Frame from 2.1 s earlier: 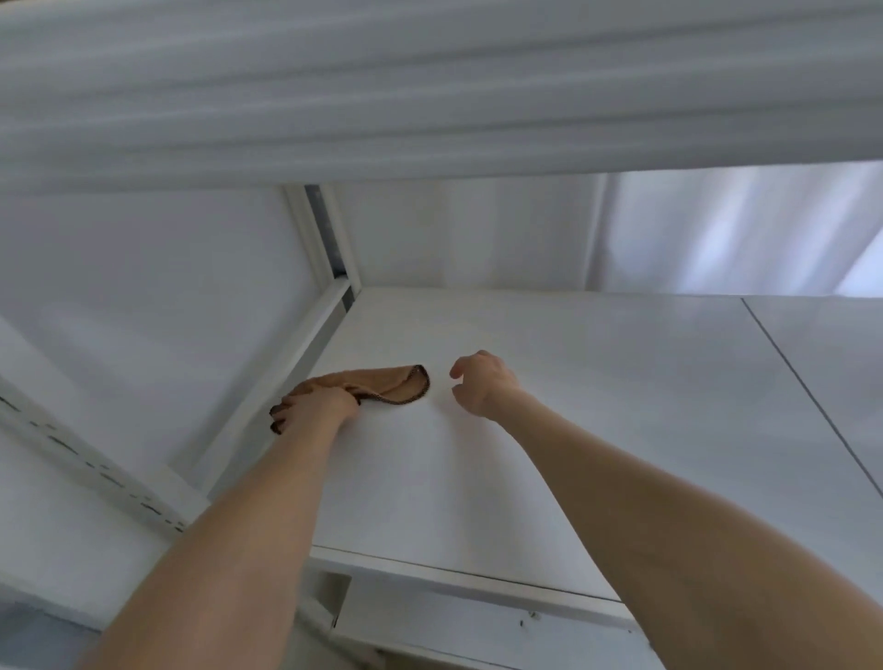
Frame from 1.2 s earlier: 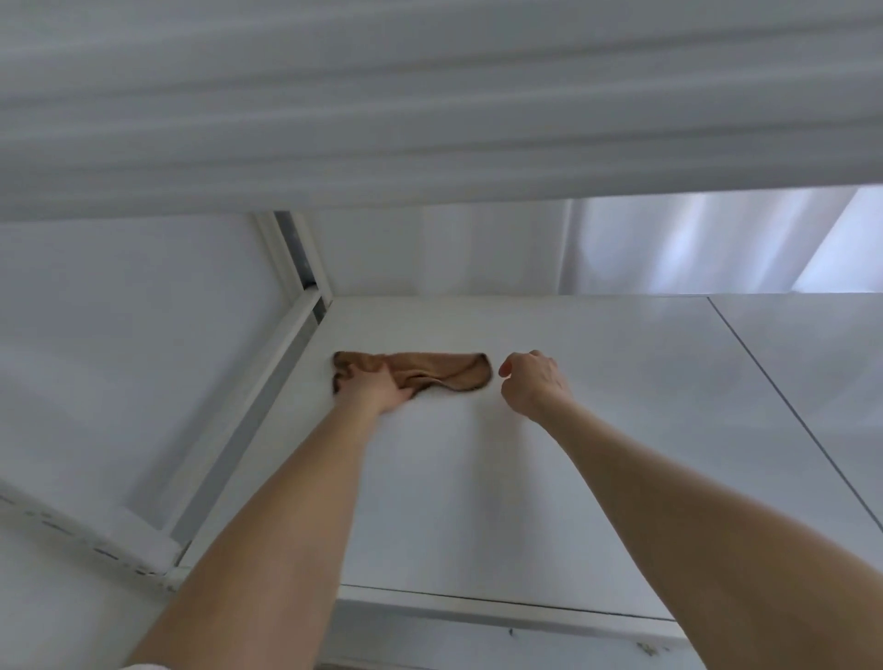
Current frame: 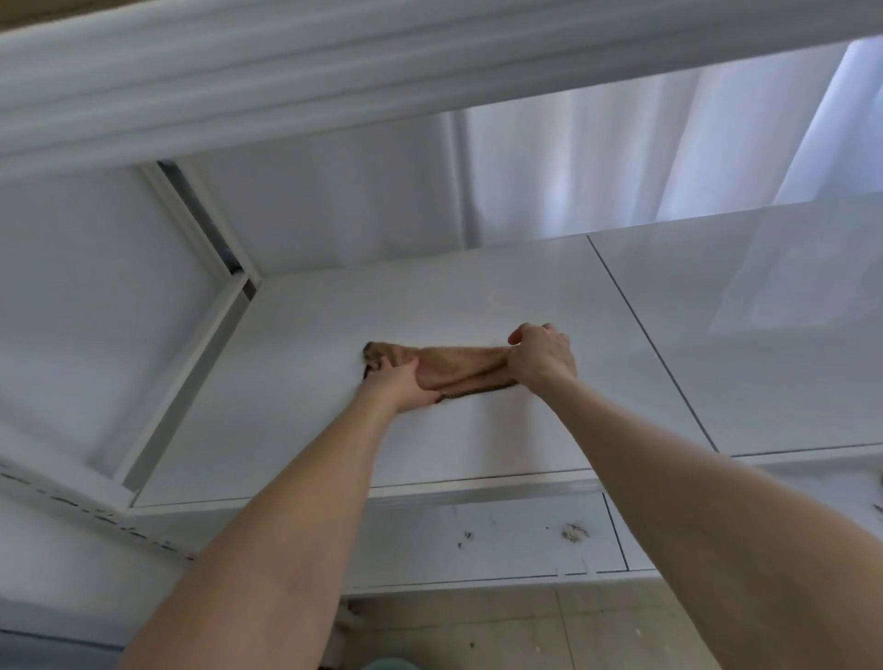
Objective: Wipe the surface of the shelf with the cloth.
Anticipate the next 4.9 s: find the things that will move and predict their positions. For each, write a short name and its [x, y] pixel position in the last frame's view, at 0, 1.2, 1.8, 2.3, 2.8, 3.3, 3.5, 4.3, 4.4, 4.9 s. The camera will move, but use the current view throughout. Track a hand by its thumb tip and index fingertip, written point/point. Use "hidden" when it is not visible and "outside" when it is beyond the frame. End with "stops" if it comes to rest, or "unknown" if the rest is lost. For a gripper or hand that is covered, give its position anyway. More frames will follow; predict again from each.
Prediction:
brown cloth: [444, 369] [440, 443] [218, 484] [402, 446] [469, 457] [551, 470] [428, 459] [372, 457] [383, 439] [457, 413]
left hand: [443, 398]/[418, 352] [444, 491]/[451, 436] [211, 518]/[171, 460] [465, 461]/[465, 443] unknown
right hand: [524, 348]/[517, 333] [457, 416]/[453, 414] [239, 476]/[233, 473] [428, 414]/[416, 394] [654, 392]/[636, 388] [536, 403]/[537, 394] [467, 422]/[459, 410] [407, 426]/[417, 450] [416, 406]/[430, 431] [447, 383]/[454, 389]

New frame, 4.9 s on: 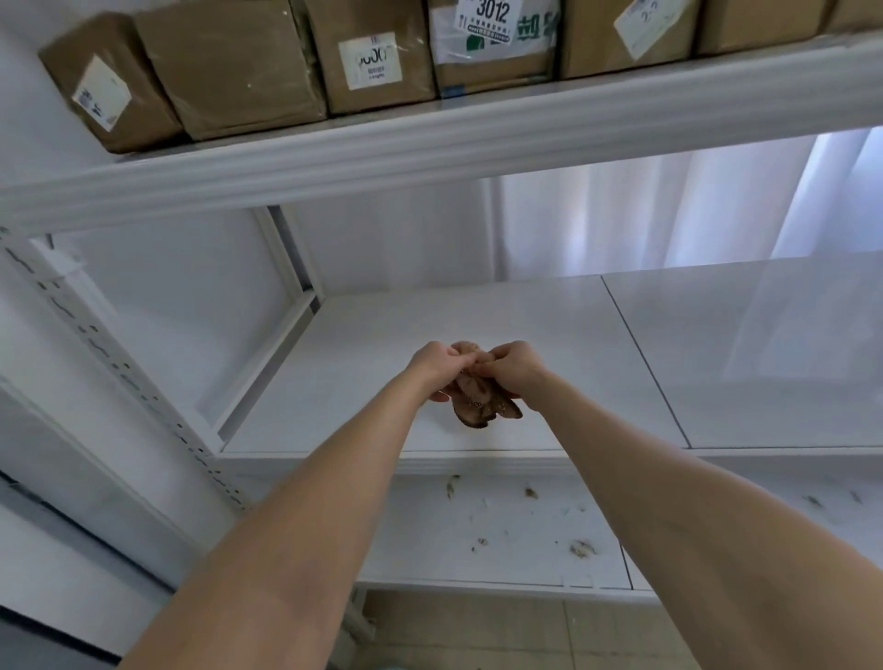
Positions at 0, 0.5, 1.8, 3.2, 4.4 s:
brown cloth: [476, 390] [492, 368] [441, 330] [445, 292] [473, 338]
left hand: [477, 352]/[474, 371] [437, 334]/[445, 346] [414, 340]/[428, 324] [449, 299]/[459, 294] [482, 352]/[485, 352]
right hand: [471, 366]/[476, 372] [522, 343]/[519, 355] [468, 329]/[464, 336] [482, 299]/[482, 296] [484, 329]/[476, 333]

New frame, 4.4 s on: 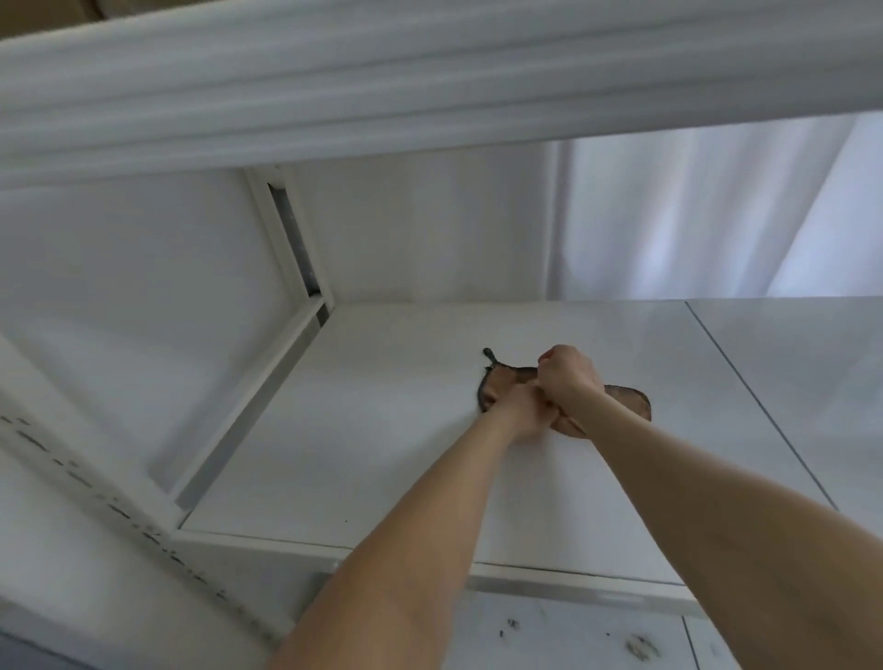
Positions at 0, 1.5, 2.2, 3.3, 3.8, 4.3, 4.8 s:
brown cloth: [531, 380] [447, 308] [334, 353] [340, 509] [593, 523] [874, 551] [635, 546]
left hand: [546, 403]/[545, 399] [434, 308]/[446, 300] [313, 366]/[322, 352] [328, 554]/[342, 525] [586, 588]/[599, 557] outside [633, 600]/[629, 529]
right hand: [551, 372]/[538, 375] [443, 311]/[445, 296] [346, 366]/[337, 358] [354, 535]/[365, 506] [613, 574]/[600, 507] outside [685, 619]/[664, 554]

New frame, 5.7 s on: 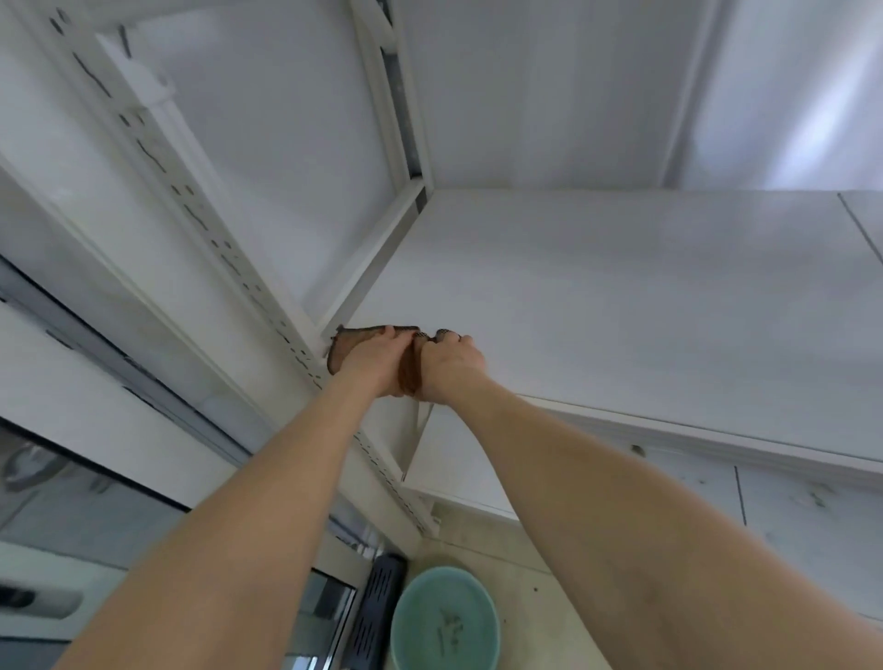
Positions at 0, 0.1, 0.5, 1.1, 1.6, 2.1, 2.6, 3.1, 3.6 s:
brown cloth: [408, 358] [433, 362] [683, 380] outside outside outside outside outside outside
left hand: [408, 396]/[411, 344] [437, 405]/[436, 356] [678, 451]/[673, 393] outside outside outside outside outside outside
right hand: [410, 385]/[423, 340] [441, 389]/[450, 349] [707, 441]/[710, 404] outside outside outside outside outside outside

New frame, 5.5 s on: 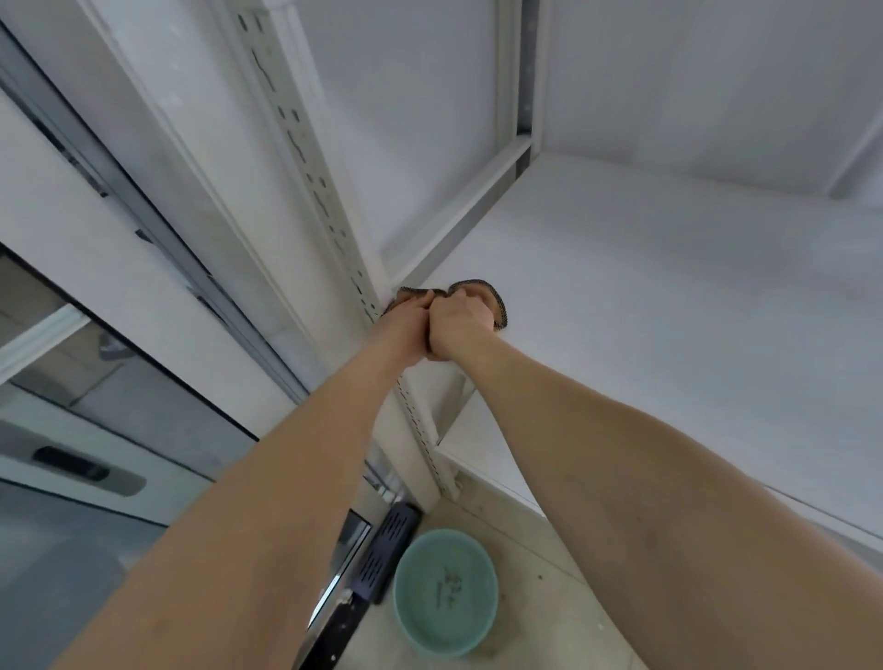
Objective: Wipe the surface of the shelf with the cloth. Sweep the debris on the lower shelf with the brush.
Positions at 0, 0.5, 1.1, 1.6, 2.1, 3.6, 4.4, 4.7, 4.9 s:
brown cloth: hidden [443, 306] [413, 414] [429, 528] [444, 573] hidden hidden [462, 589] [462, 589]

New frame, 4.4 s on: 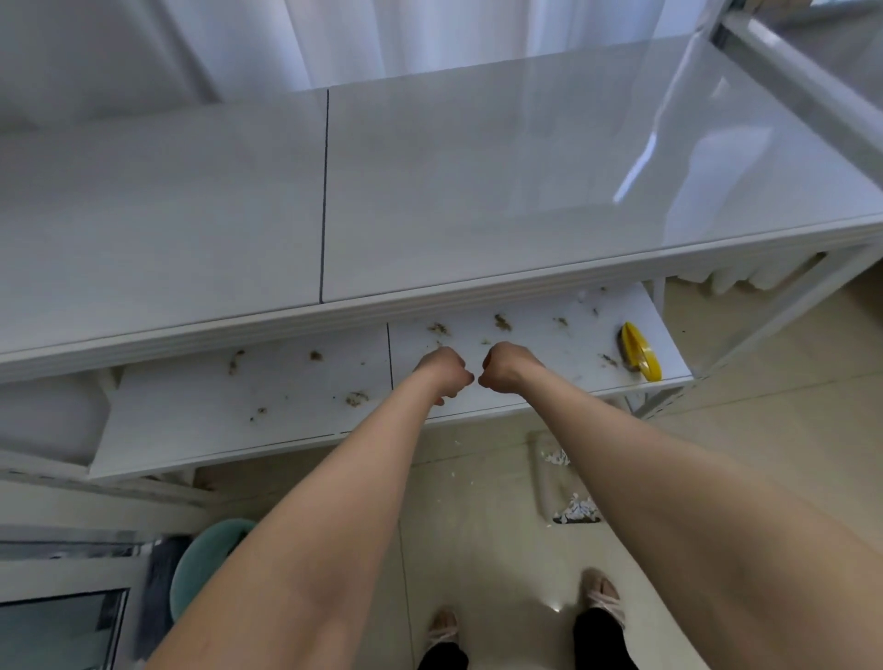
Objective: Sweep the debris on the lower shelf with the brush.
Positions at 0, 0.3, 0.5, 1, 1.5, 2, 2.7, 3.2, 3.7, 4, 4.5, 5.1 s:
yellow scrub brush: [639, 351] [639, 351] [639, 351] [639, 351] [636, 338] [649, 336] [633, 331] [610, 303] [606, 295] [556, 307] [630, 280] [594, 279]
left hand: [468, 376]/[465, 369] [530, 362]/[542, 369] [575, 380]/[588, 391] [599, 376]/[587, 365] [602, 371]/[596, 360] [590, 367]/[580, 353] [576, 364]/[566, 348] [558, 334]/[553, 321] [541, 325]/[550, 331] [546, 325]/[547, 324] [538, 320]/[540, 321] [534, 316]/[531, 308]
right hand: [490, 376]/[498, 381] [566, 366]/[554, 360] [599, 372]/[590, 364] [610, 369]/[614, 353] [625, 358]/[647, 330] [653, 360]/[660, 331] [637, 354]/[640, 334] [615, 318]/[622, 300] [613, 310]/[615, 293] [566, 317]/[564, 304] [633, 297]/[636, 284] [602, 287]/[603, 273]

